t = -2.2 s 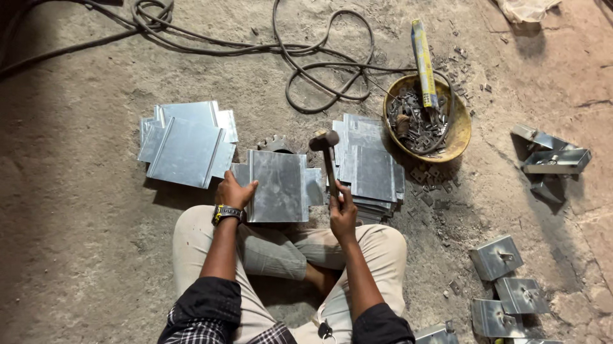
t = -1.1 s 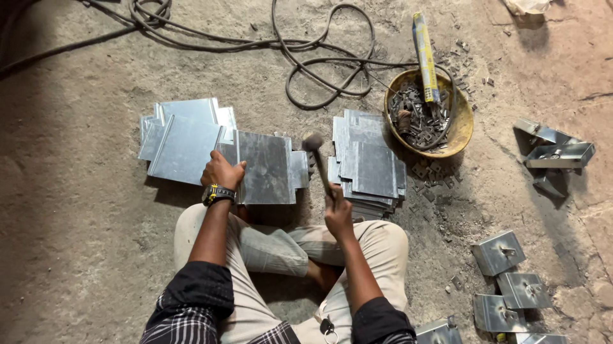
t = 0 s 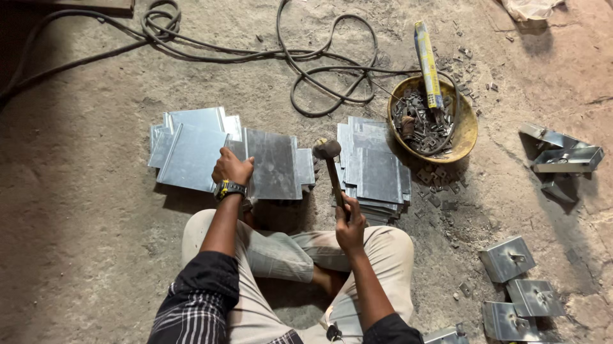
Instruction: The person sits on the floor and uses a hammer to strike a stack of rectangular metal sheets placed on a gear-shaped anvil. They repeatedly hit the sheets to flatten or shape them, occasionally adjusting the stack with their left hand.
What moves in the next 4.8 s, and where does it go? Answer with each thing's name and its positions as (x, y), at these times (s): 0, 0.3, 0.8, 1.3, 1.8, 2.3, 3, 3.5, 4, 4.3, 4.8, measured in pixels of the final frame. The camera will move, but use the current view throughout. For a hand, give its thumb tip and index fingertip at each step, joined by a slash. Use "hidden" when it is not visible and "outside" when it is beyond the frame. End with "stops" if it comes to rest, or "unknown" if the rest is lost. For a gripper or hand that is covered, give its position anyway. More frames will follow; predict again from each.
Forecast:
hammer with wooden handle: (331, 170) (326, 173) (328, 169) (320, 181) (340, 180) (364, 173) (352, 175) (324, 182) (498, 147) (365, 160) (446, 110)
galvanized metal sheet with tabs: (270, 164) (270, 163) (270, 160) (268, 158) (272, 164) (292, 173) (298, 183) (292, 193) stops
left hand: (253, 159)/(228, 157) (252, 156)/(228, 154) (251, 154)/(226, 152) (251, 152)/(226, 150) (243, 159)/(224, 161) (336, 228)/(331, 230) (284, 176)/(255, 167) (270, 193)/(246, 189) (272, 189)/(251, 185) (272, 189)/(251, 185) (271, 189)/(246, 181)
right hand: (339, 208)/(341, 197) (333, 207)/(334, 195) (334, 206)/(335, 194) (331, 214)/(331, 201) (344, 211)/(346, 202) (364, 205)/(367, 195) (356, 210)/(358, 198) (330, 208)/(329, 215) (425, 182)/(410, 181) (346, 185)/(342, 189) (394, 160)/(385, 167)

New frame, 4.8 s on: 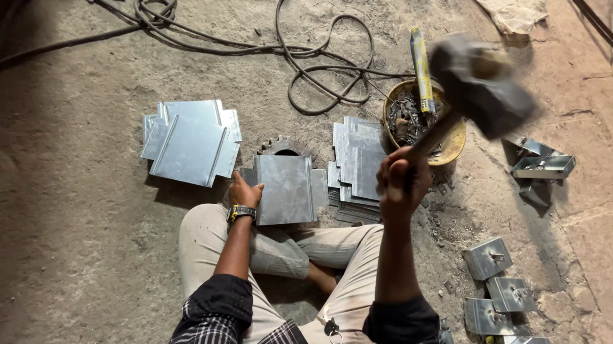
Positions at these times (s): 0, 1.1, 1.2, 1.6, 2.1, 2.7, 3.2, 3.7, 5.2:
hammer with wooden handle: (453, 118) (321, 173) (346, 151) (395, 167) (453, 159) (441, 146) (345, 156) (326, 177) (334, 153)
galvanized metal sheet with tabs: (284, 189) (282, 191) (283, 189) (282, 190) (282, 190) (282, 186) (283, 186) (283, 184) (281, 177)
left hand: (262, 185)/(237, 175) (260, 184)/(237, 174) (259, 183)/(236, 173) (258, 184)/(237, 176) (259, 184)/(236, 176) (257, 182)/(237, 177) (258, 180)/(239, 175) (258, 178)/(239, 174) (257, 173)/(238, 168)
right hand: (400, 163)/(390, 168) (330, 191)/(323, 203) (345, 182)/(337, 194) (359, 182)/(351, 183) (396, 185)/(385, 184) (391, 189)/(381, 192) (344, 190)/(338, 201) (331, 200)/(330, 195) (341, 187)/(335, 198)

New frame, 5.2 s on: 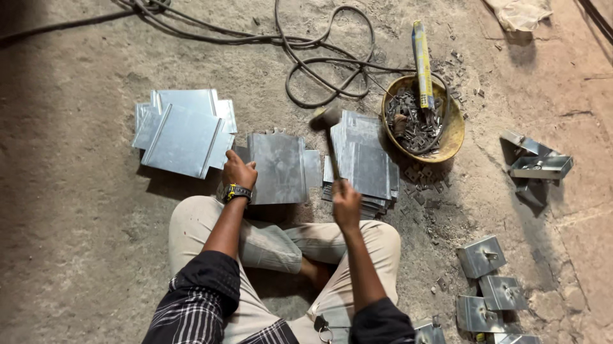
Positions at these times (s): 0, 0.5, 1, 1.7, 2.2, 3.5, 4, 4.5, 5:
hammer with wooden handle: (331, 145) (342, 162) (511, 184) (443, 175) (438, 134) (387, 132) (337, 151) (336, 166) (482, 191)
galvanized metal sheet with tabs: (278, 168) (279, 167) (279, 166) (277, 161) (278, 155) (279, 154) (279, 153) stops
left hand: (253, 163)/(234, 158) (254, 160)/(236, 155) (253, 159)/(235, 154) (253, 155)/(234, 150) (253, 152)/(235, 148) (255, 147)/(237, 144) (254, 145)/(236, 141) stops
right hand: (337, 180)/(331, 191) (334, 191)/(331, 194) (408, 178)/(398, 180) (384, 180)/(378, 173) (398, 187)/(386, 182) (377, 180)/(366, 188) (339, 187)/(334, 195) (339, 189)/(332, 195) (393, 187)/(385, 185)

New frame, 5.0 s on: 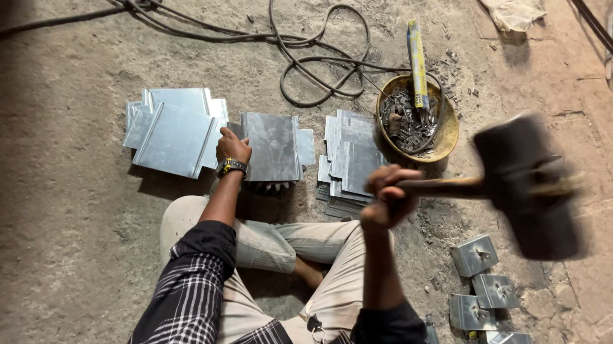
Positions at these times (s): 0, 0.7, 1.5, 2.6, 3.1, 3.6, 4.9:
hammer with wooden handle: (474, 188) (414, 181) (334, 169) (447, 145) (340, 148) (329, 173) (344, 178)
galvanized metal sheet with tabs: (270, 146) (271, 143) (271, 140) (268, 136) stops
right hand: (386, 185)/(378, 182) (357, 189)/(352, 188) (326, 197)/(323, 201) (389, 188)/(382, 190) (339, 188)/(334, 196) (324, 202)/(322, 197) (330, 198)/(329, 201)

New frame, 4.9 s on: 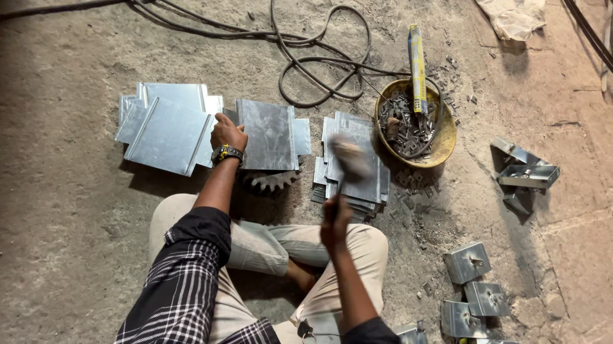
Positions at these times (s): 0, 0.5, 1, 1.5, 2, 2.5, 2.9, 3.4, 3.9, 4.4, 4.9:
hammer with wooden handle: (343, 182) (430, 175) (340, 158) (316, 176) (321, 175) (315, 161) (311, 170) (307, 172) (322, 164) (301, 164) (315, 169)
galvanized metal sheet with tabs: (266, 136) (264, 135) (264, 135) (263, 134) (266, 154) (264, 157) (262, 157) (261, 157) (256, 182) (258, 186) (248, 178)
left hand: (241, 128)/(223, 124) (240, 127)/(222, 123) (240, 126)/(221, 122) (239, 126)/(221, 122) (241, 145)/(222, 140) (237, 149)/(219, 142) (238, 147)/(218, 141) (235, 146)/(217, 141) (227, 174)/(207, 169) (229, 175)/(209, 169) (220, 166)/(200, 160)
right hand: (328, 201)/(327, 204) (378, 208)/(370, 203) (341, 201)/(333, 210) (322, 210)/(317, 218) (329, 210)/(322, 220) (324, 198)/(318, 207) (322, 202)/(317, 210) (318, 205)/(314, 213) (320, 208)/(322, 195) (309, 202)/(310, 186) (322, 208)/(325, 193)

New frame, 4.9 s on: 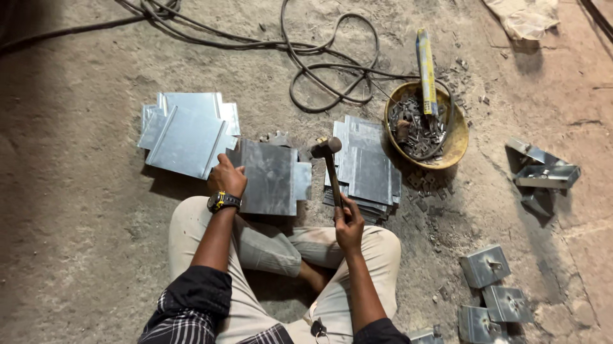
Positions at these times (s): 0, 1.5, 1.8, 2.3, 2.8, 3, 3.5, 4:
hammer with wooden handle: (331, 169) (326, 169) (317, 175) (336, 178) (335, 198) (332, 198) (330, 199) (319, 204)
galvanized metal sheet with tabs: (267, 178) (259, 156) (259, 153) (265, 149) (291, 189) (286, 191) (277, 175) (267, 171)
left hand: (241, 166)/(224, 161) (234, 144)/(217, 138) (235, 142)/(216, 136) (236, 142)/(228, 136) (266, 215)/(277, 205) (261, 214)/(284, 202) (267, 190)/(265, 165) (272, 199)/(275, 150)
right hand: (338, 207)/(341, 192) (328, 211)/(330, 197) (324, 213)/(326, 199) (336, 210)/(343, 201) (329, 213)/(337, 210) (328, 213)/(335, 210) (330, 222)/(332, 212) (314, 219)/(321, 208)

